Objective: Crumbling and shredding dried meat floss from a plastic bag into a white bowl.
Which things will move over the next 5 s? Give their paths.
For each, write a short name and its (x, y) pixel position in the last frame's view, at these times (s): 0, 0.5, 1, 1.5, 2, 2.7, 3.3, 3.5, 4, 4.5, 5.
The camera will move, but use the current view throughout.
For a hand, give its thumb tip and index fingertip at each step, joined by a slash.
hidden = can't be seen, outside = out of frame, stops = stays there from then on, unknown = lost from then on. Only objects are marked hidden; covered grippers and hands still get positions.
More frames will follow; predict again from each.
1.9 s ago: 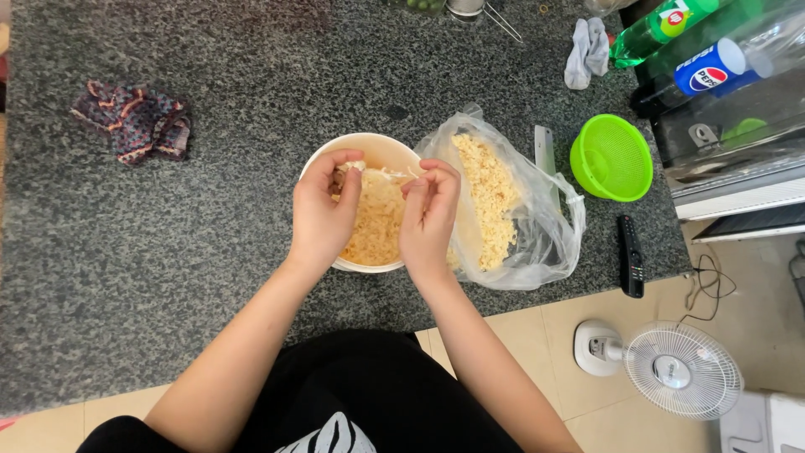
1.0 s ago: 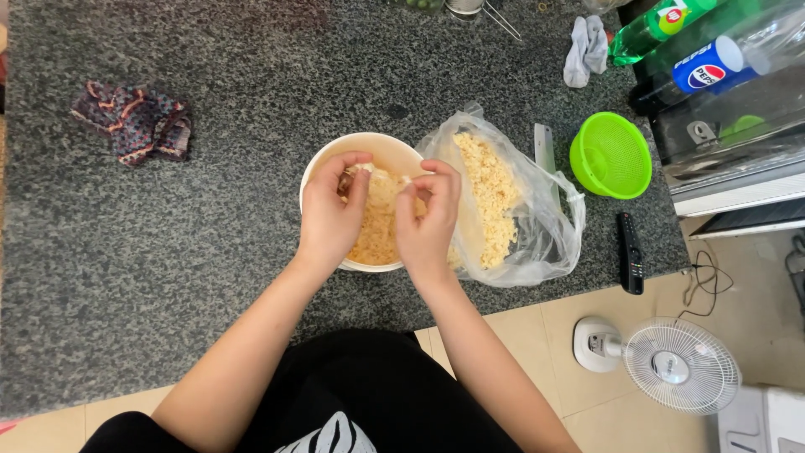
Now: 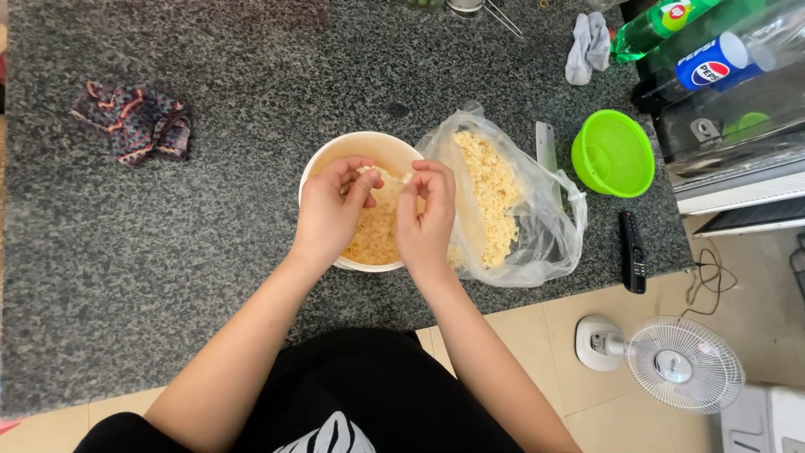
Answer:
left hand: (374, 176)/(376, 168) (368, 174)/(374, 161) (371, 178)/(374, 171) (375, 180)/(374, 178) (377, 182)/(377, 177) (375, 179)/(376, 166) (371, 177)/(372, 170) (371, 180)/(374, 170) (368, 186)/(370, 162) (363, 178)/(361, 159) (365, 181)/(362, 157)
right hand: (408, 184)/(409, 185) (392, 186)/(402, 173) (402, 183)/(407, 179) (388, 184)/(392, 179) (390, 185)/(395, 174) (387, 184)/(392, 179) (383, 184)/(390, 175) (387, 184)/(391, 181) (380, 187)/(386, 174) (384, 185)/(394, 174) (377, 187)/(383, 184)

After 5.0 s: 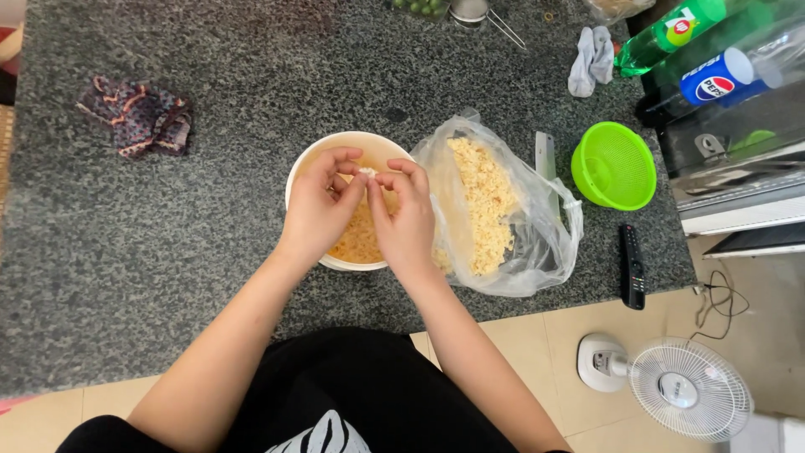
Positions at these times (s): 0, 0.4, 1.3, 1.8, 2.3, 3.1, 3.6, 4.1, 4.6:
pale clump of meat floss: (367, 172) (354, 168) (342, 187) (365, 173) (365, 175) (369, 184) stops
left hand: (360, 180)/(359, 156) (354, 176)/(350, 156) (326, 145)/(343, 142) (345, 174)/(344, 156) (358, 184)/(357, 178) (364, 189)/(359, 187) (363, 192)/(355, 191) (365, 188)/(357, 189) (363, 188)/(360, 184)
right hand: (372, 185)/(378, 184) (374, 187)/(381, 188) (347, 205)/(352, 190) (372, 186)/(376, 181) (371, 186)/(372, 180) (373, 191)/(377, 186) (383, 187)/(388, 184) (373, 191)/(373, 183) (376, 188)/(377, 183)

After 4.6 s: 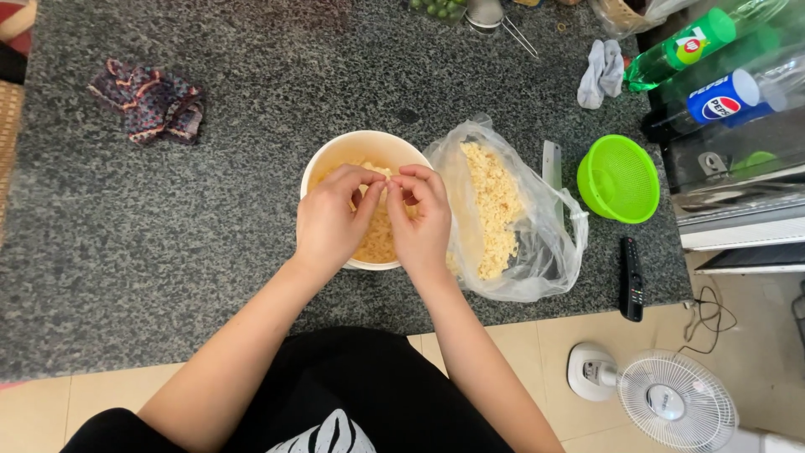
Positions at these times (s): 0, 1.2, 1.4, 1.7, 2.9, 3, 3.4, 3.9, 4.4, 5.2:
right hand: (391, 187)/(392, 182) (392, 187)/(391, 182) (392, 186)/(391, 182) (387, 190)/(385, 187) (389, 189)/(387, 181) (390, 188)/(389, 182) (391, 190)/(387, 184) (388, 192)/(386, 188) (398, 185)/(396, 184) (498, 199)/(498, 186)

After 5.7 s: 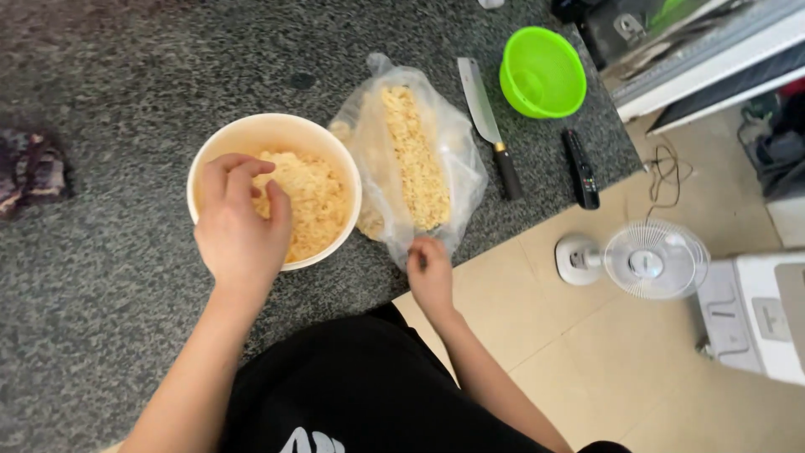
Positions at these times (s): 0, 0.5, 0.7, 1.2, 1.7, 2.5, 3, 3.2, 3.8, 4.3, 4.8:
clear plastic bag of meat floss: (410, 161) (425, 164) (430, 157) stops
small piece of meat floss: hidden hidden hidden (448, 203) (395, 173) (297, 177) (296, 179) (296, 181) (301, 177) (284, 181) hidden
left hand: (274, 186)/(268, 174) (276, 185)/(272, 173) (278, 187)/(274, 176) (275, 185)/(272, 175) (289, 188)/(285, 183) (294, 186)/(281, 177) (291, 189)/(279, 177) (290, 188)/(280, 183) (280, 186)/(264, 179) (285, 187)/(276, 180) (262, 191)/(261, 165)
right hand: (417, 249)/(414, 245) (463, 212)/(467, 197) (450, 211)/(457, 204) (450, 202)/(454, 197) (411, 174)/(402, 169) (313, 184)/(311, 176) (310, 184)/(303, 172) (310, 183)/(305, 175) (305, 183)/(307, 176) (310, 181)/(315, 184) (354, 172)/(353, 156)

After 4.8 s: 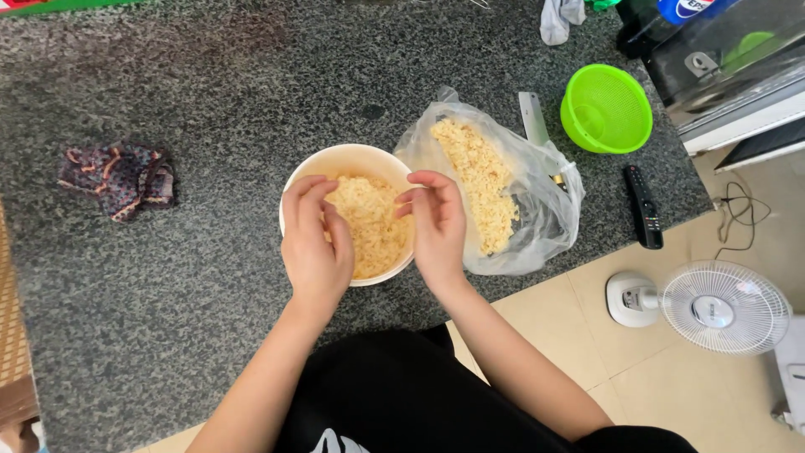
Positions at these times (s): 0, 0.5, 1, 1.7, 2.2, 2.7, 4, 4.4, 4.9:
whitish chunk of meat floss: hidden hidden hidden hidden hidden hidden (429, 177) (337, 210) (328, 199)
left hand: (331, 209)/(333, 186) (309, 213)/(293, 192) (324, 206)/(314, 185) (335, 209)/(330, 186) (336, 209)/(329, 188) (336, 208)/(330, 187) (347, 203)/(347, 189) (314, 201)/(339, 185) (334, 200)/(345, 189)
right hand: (413, 195)/(413, 181) (364, 227)/(355, 211) (497, 183)/(492, 173) (458, 265)/(451, 255) (457, 195)/(477, 175) (447, 160)/(461, 155) (446, 182)/(438, 176) (344, 233)/(346, 207) (348, 202)/(350, 192)

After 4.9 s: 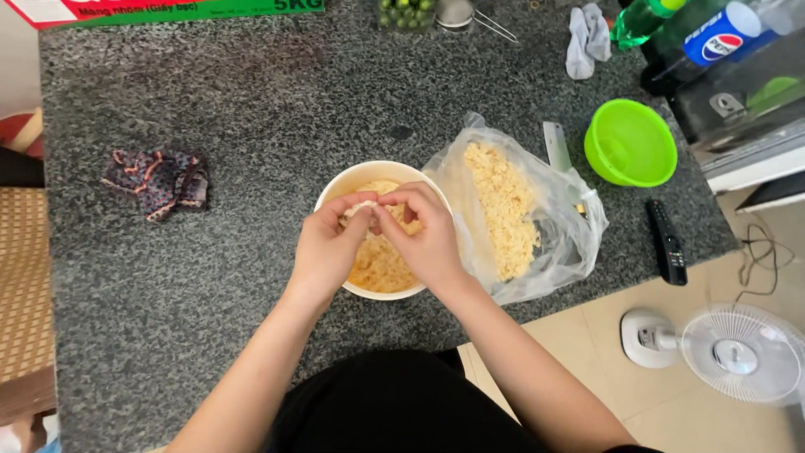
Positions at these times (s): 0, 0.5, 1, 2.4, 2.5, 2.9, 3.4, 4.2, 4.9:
left hand: (367, 209)/(377, 200) (371, 213)/(371, 197) (371, 211)/(372, 203) (371, 204)/(368, 203) (368, 201)/(367, 196) (358, 197)/(361, 180) (367, 212)/(360, 188) (382, 205)/(381, 182) (363, 201)/(374, 167)
right hand: (380, 212)/(383, 202) (387, 210)/(391, 205) (387, 213)/(393, 200) (405, 203)/(413, 198) (402, 205)/(409, 196) (385, 216)/(388, 206) (402, 219)/(404, 204) (398, 213)/(404, 205) (401, 221)/(401, 205)

